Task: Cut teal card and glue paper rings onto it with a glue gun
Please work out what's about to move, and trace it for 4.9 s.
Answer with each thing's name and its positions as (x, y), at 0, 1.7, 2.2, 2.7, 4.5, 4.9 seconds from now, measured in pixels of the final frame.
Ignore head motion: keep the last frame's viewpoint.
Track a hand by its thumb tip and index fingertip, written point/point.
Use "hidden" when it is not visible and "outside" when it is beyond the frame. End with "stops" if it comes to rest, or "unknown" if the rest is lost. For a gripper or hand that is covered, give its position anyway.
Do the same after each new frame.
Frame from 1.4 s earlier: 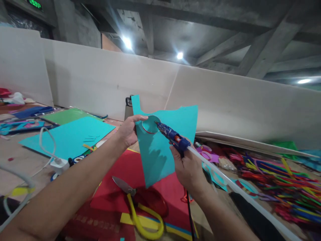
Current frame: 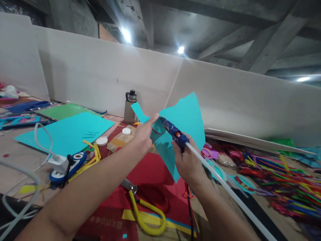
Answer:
teal card with paper ring: (178, 124) (167, 133) (162, 139) (157, 147) (157, 156) (157, 156)
blue hot glue gun: (176, 134) (175, 135) (177, 134) (162, 140) (160, 143) (157, 139)
left hand: (160, 114)/(157, 116) (158, 116)/(155, 117) (152, 119)/(153, 122) (137, 130)/(143, 137) (176, 128)/(176, 131) (188, 157)/(189, 155)
right hand: (174, 142)/(176, 133) (172, 142)/(173, 137) (173, 141)/(171, 138) (159, 146)/(158, 145) (157, 148)/(155, 143) (158, 148)/(152, 149)

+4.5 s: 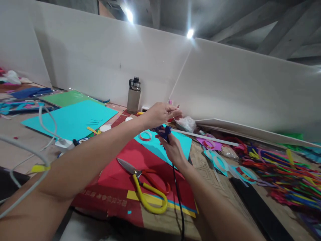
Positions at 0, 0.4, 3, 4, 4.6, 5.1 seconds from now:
teal card with paper ring: (160, 145) (160, 145) (160, 141) (162, 134) (160, 133) (159, 135)
blue hot glue gun: (163, 132) (160, 128) (169, 133) (183, 130) (177, 134) (174, 135)
left hand: (182, 116)/(182, 119) (192, 145)/(194, 144) (153, 127)/(151, 129) (154, 119)/(154, 122) (155, 119)/(156, 122) (158, 123)/(157, 125)
right hand: (160, 137)/(159, 132) (161, 136)/(155, 138) (167, 138)/(166, 135) (178, 139)/(175, 134) (175, 142)/(175, 137) (173, 142)/(174, 138)

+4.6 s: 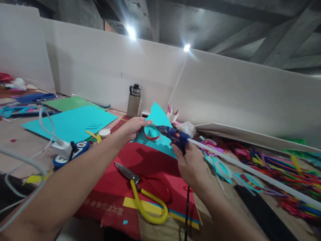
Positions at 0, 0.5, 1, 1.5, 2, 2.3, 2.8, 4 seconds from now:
teal card with paper ring: (159, 134) (158, 137) (159, 138) (158, 137) (157, 137) (157, 137) (160, 134) (168, 129)
blue hot glue gun: (176, 136) (173, 137) (172, 138) (173, 138) (176, 139) (176, 140) (173, 140) (168, 145)
left hand: (154, 122)/(155, 124) (157, 126)/(156, 128) (158, 126)/(157, 129) stops
right hand: (174, 144)/(174, 140) (173, 144)/(174, 141) (171, 145)/(171, 141) (171, 145)/(171, 141) (174, 145)/(176, 141) (174, 145)/(177, 142) (170, 147)/(172, 142) (170, 152)/(169, 150)

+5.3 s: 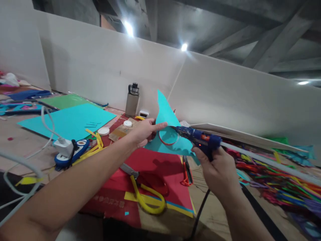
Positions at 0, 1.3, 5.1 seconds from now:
teal card with paper ring: (168, 129) (159, 116) (142, 111)
blue hot glue gun: (202, 139) (190, 139) (193, 150)
left hand: (169, 123)/(166, 124) (166, 122)/(166, 121) (144, 113)/(145, 114)
right hand: (196, 147)/(195, 143) (186, 146)/(186, 136) (194, 146)/(193, 155)

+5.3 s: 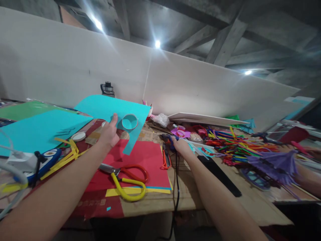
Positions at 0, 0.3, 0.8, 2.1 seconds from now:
teal card with paper ring: (115, 112) (112, 113) (110, 109) (96, 112)
scissors with yellow and red handles: (123, 178) (123, 178) (123, 178) (145, 145)
left hand: (116, 113)/(118, 115) (111, 111)/(115, 112) (108, 109)/(112, 109) (106, 109)/(109, 106)
right hand: (172, 137)/(174, 146) (169, 136)/(171, 139) (130, 188)/(126, 178) (139, 143)/(139, 141)

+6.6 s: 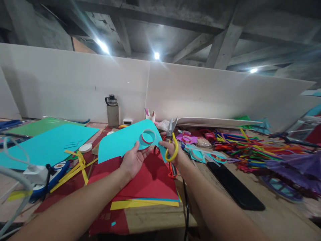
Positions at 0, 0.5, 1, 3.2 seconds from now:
teal card with paper ring: (130, 139) (131, 138) (134, 137) (115, 138)
scissors with yellow and red handles: (170, 142) (170, 142) (172, 143) (150, 153)
left hand: (141, 140)/(147, 139) (135, 140)/(139, 137) (140, 142)/(144, 137) (134, 132)/(144, 140)
right hand: (159, 141)/(162, 135) (159, 142)/(160, 135) (161, 140)/(162, 140) (144, 144)/(143, 153)

